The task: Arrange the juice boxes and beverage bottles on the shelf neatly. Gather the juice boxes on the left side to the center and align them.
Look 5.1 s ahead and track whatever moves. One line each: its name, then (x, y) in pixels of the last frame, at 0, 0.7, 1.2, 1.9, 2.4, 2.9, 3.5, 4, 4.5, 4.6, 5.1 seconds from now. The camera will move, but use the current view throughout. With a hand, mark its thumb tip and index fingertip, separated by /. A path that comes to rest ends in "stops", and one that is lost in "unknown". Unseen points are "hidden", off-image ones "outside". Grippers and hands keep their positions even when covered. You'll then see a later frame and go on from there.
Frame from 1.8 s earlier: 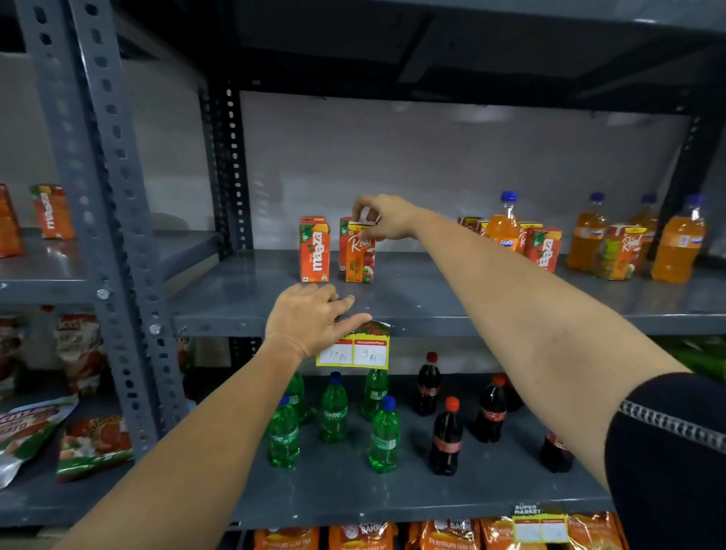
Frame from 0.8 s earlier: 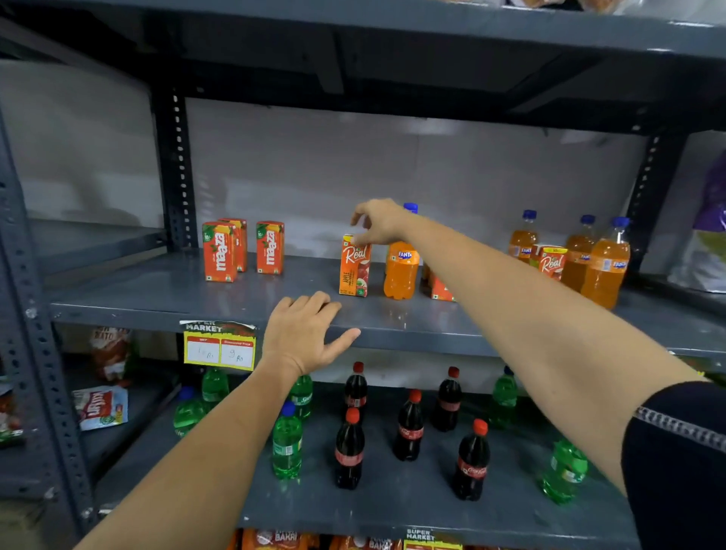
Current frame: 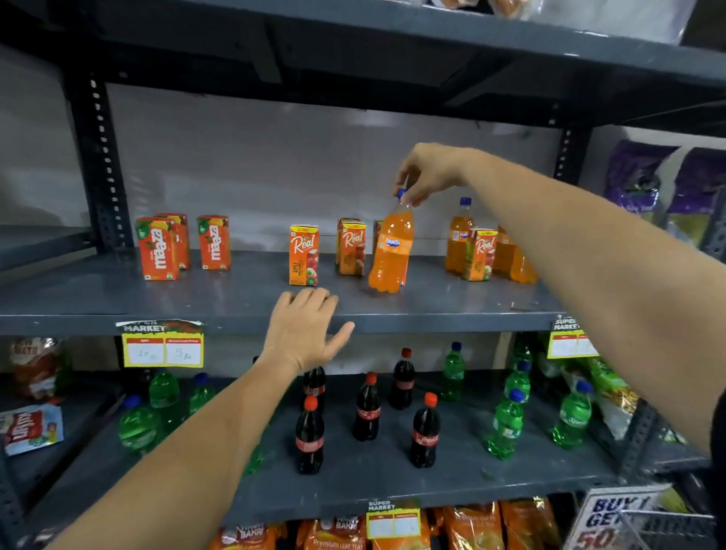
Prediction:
orange Fanta bottle with blue cap: (392, 246) (459, 244) (452, 244) stops
orange Real juice box: (480, 254) (480, 254) (479, 255) (473, 267) (360, 258) (349, 252) stops
red-orange Maaza juice box: (393, 256) (393, 256) (393, 256) (393, 256) (393, 256) (393, 255) (371, 274) (213, 246) (207, 248) stops
left hand: (348, 321)/(328, 304) (465, 303)/(430, 301) (464, 305)/(427, 309) (421, 315)/(382, 302) (386, 318)/(338, 303) (384, 318)/(337, 305) (277, 327)/(243, 301) (187, 323)/(188, 285) (187, 324)/(186, 287) (181, 316)/(189, 294) (156, 238)/(148, 207)
right hand: (404, 201)/(398, 195) (463, 206)/(455, 198) (486, 246)/(465, 224) (475, 246)/(455, 235) (367, 242)/(352, 228) (392, 240)/(379, 228) (364, 248)/(347, 241) (215, 223)/(201, 216) (205, 229)/(191, 218) (207, 229)/(196, 211) (207, 237)/(204, 212)

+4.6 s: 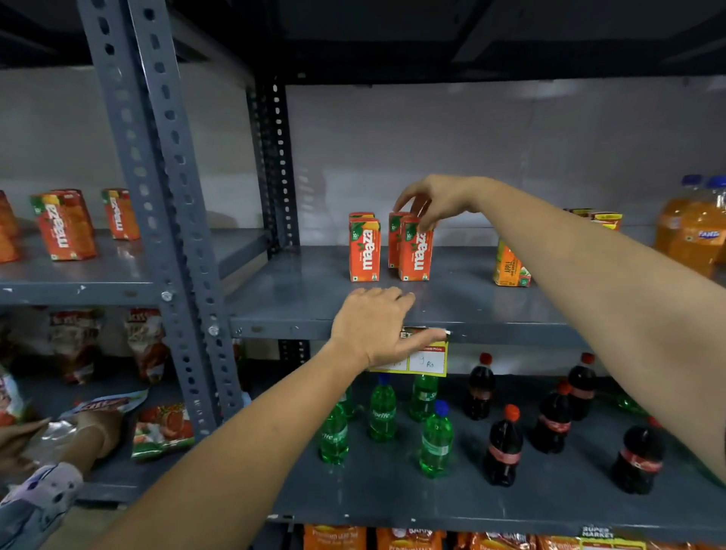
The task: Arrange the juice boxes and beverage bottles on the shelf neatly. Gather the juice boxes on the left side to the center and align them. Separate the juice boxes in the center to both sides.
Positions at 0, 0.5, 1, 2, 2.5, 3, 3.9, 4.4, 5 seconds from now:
orange Real juice box: (512, 263) (512, 263) (512, 263) (512, 263) (512, 263) (516, 253) (572, 249) stops
orange Real juice box: (604, 226) (604, 226) (604, 226) (604, 226) (604, 226) (597, 256) (629, 248) stops
red-orange Maaza juice box: (415, 249) (415, 249) (403, 249) stops
left hand: (439, 326)/(411, 299) (372, 241)/(361, 209) (368, 250)/(362, 218) (367, 260)/(351, 238) (414, 247)/(393, 229) (525, 244)/(523, 219) (581, 244)/(566, 213) (575, 262)/(545, 243) (577, 262)/(549, 245)
right hand: (417, 229)/(398, 211) (419, 238)/(412, 212) (408, 243)/(411, 217) (403, 258)/(409, 243) (471, 236)/(469, 224) (602, 247)/(583, 223) (630, 242)/(628, 206) (626, 259)/(626, 245) (631, 259)/(632, 244)

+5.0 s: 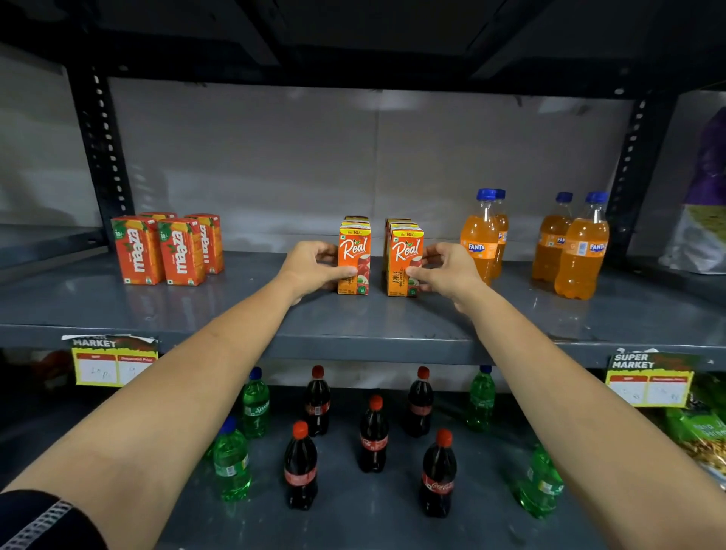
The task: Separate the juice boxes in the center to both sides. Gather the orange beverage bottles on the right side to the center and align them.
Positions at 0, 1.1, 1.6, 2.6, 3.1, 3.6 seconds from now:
orange Fanta bottle with blue cap: (479, 243) (479, 243) (497, 248) (513, 249) (506, 248) (504, 248)
left hand: (356, 271)/(344, 253) (505, 235)/(490, 178) (527, 245)/(509, 185) (536, 257)/(511, 231) (529, 256)/(503, 231) (534, 257)/(500, 233)
right hand: (408, 269)/(419, 255) (581, 243)/(587, 234) (582, 254)/(605, 189) (582, 255)/(579, 238) (585, 254)/(584, 236) (581, 255)/(585, 235)

